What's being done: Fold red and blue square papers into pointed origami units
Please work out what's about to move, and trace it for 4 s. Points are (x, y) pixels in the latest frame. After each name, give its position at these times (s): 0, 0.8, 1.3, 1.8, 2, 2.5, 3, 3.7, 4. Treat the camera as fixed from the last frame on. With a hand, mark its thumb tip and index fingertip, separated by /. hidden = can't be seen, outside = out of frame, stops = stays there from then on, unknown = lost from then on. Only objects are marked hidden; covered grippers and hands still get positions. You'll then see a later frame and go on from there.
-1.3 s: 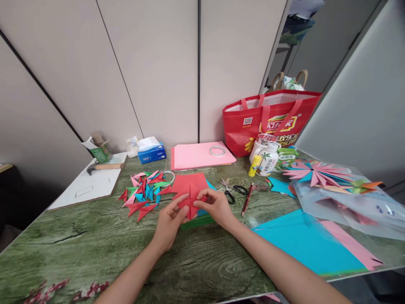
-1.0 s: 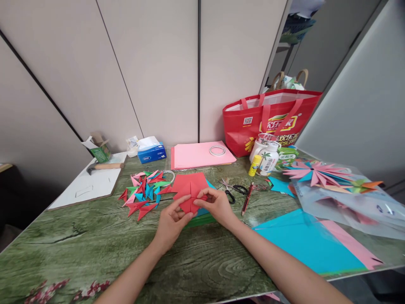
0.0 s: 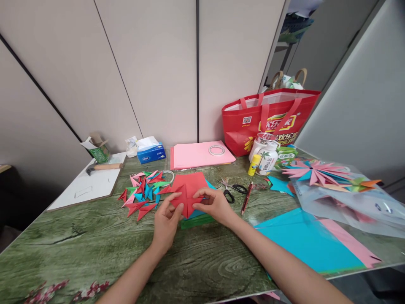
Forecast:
left hand: (186, 206)/(183, 198) (188, 206)/(184, 196) (185, 205)/(181, 197) (184, 205)/(180, 199) (183, 205)/(180, 199) (183, 204)/(178, 201) (184, 203)/(178, 201) (191, 204)/(192, 209) (197, 212)/(197, 210)

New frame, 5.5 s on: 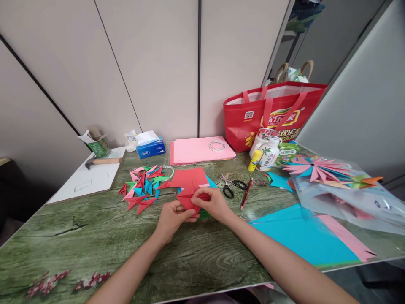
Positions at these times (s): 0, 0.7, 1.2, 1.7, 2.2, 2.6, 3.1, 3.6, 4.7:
left hand: (197, 210)/(195, 205) (198, 210)/(196, 212) (196, 208)/(195, 211) (197, 210)/(195, 211) (195, 209)/(193, 212) (193, 206)/(188, 214) (182, 197)/(184, 210) (179, 195)/(183, 205) (186, 200)/(177, 198)
right hand: (191, 200)/(193, 200) (192, 199)/(193, 202) (193, 197)/(194, 200) (194, 197)/(195, 199) (194, 196)/(195, 196) (192, 199)/(193, 199) (187, 208)/(194, 187) (187, 206)/(193, 193) (194, 198)/(202, 188)

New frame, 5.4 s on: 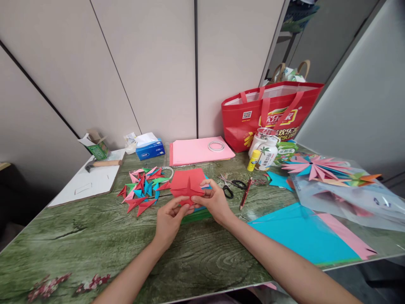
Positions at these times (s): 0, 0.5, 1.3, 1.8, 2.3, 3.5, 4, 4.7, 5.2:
partly folded red origami paper: (189, 193) (186, 193) (186, 199) (188, 200) (189, 206) (192, 208) (195, 215) stops
left hand: (190, 206)/(188, 199) (189, 206)/(187, 194) (181, 199)/(183, 192) (185, 203)/(186, 192) (183, 201)/(186, 191) (186, 202)/(186, 195) (190, 205)/(190, 216) stops
right hand: (193, 199)/(202, 188) (197, 195)/(198, 191) (193, 197)/(192, 194) (195, 195)/(193, 193) (193, 198)/(195, 192) (191, 197)/(191, 200) (191, 197)/(194, 204) (191, 200)/(189, 200) (191, 197)/(190, 202)

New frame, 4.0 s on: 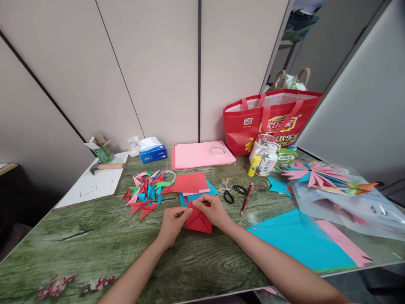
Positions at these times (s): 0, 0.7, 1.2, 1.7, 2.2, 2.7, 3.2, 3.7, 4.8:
partly folded red origami paper: (198, 220) (198, 219) (197, 219) (201, 222) (201, 224) (195, 214) (194, 207) (191, 202) (193, 198)
left hand: (193, 209)/(193, 221) (192, 208)/(191, 221) (191, 208)/(190, 221) (195, 212)/(193, 225) (195, 213)/(196, 222) (189, 206)/(192, 212) (189, 207)/(189, 199) (185, 204)/(185, 198) (187, 206)/(188, 200)
right hand: (194, 202)/(196, 209) (194, 205)/(192, 205) (194, 202)/(193, 207) (194, 203)/(195, 207) (194, 204)/(195, 207) (194, 207)/(191, 203) (196, 203)/(195, 200) (194, 217)/(190, 210) (193, 210)/(199, 202)

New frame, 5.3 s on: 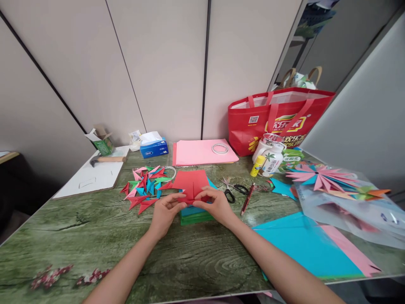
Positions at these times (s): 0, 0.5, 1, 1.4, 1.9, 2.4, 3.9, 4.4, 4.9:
partly folded red origami paper: (192, 195) (192, 196) (193, 196) (194, 196) (193, 196) (193, 197) (170, 177) (173, 177) (194, 166)
left hand: (187, 205)/(186, 197) (185, 202)/(183, 203) (187, 204)/(185, 201) (186, 202)/(184, 197) (187, 203)/(183, 199) (186, 203)/(184, 200) (171, 176)/(175, 177) (174, 176)/(177, 178) (198, 162)/(199, 165)
right hand: (193, 203)/(195, 202) (193, 203)/(197, 205) (193, 206)/(191, 203) (192, 206)/(191, 203) (192, 206)/(192, 202) (193, 206)/(193, 202) (170, 182)/(179, 179) (173, 183)/(183, 176) (201, 169)/(202, 162)

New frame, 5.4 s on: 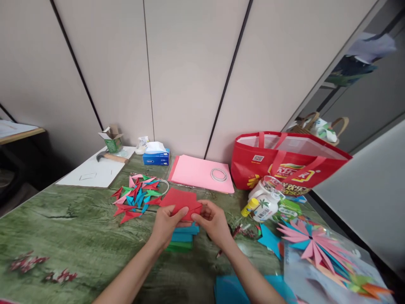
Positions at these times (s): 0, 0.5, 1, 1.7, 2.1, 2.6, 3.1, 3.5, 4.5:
partly folded red origami paper: (187, 209) (164, 250) (173, 274) (183, 233) (190, 228) (189, 225) (187, 226) (184, 223) (174, 229)
left hand: (190, 209)/(189, 212) (165, 255)/(170, 248) (172, 291)/(177, 277) (185, 244)/(182, 244) (188, 237)/(187, 238) (183, 238)/(189, 233) (180, 236)/(185, 235) (178, 231)/(180, 229) (176, 224)/(170, 233)
right hand: (192, 216)/(196, 205) (166, 265)/(172, 236) (176, 287)/(183, 261) (181, 249)/(188, 227) (187, 242)/(192, 227) (186, 237)/(191, 225) (184, 240)/(190, 225) (185, 240)/(190, 226) (181, 225)/(179, 220)

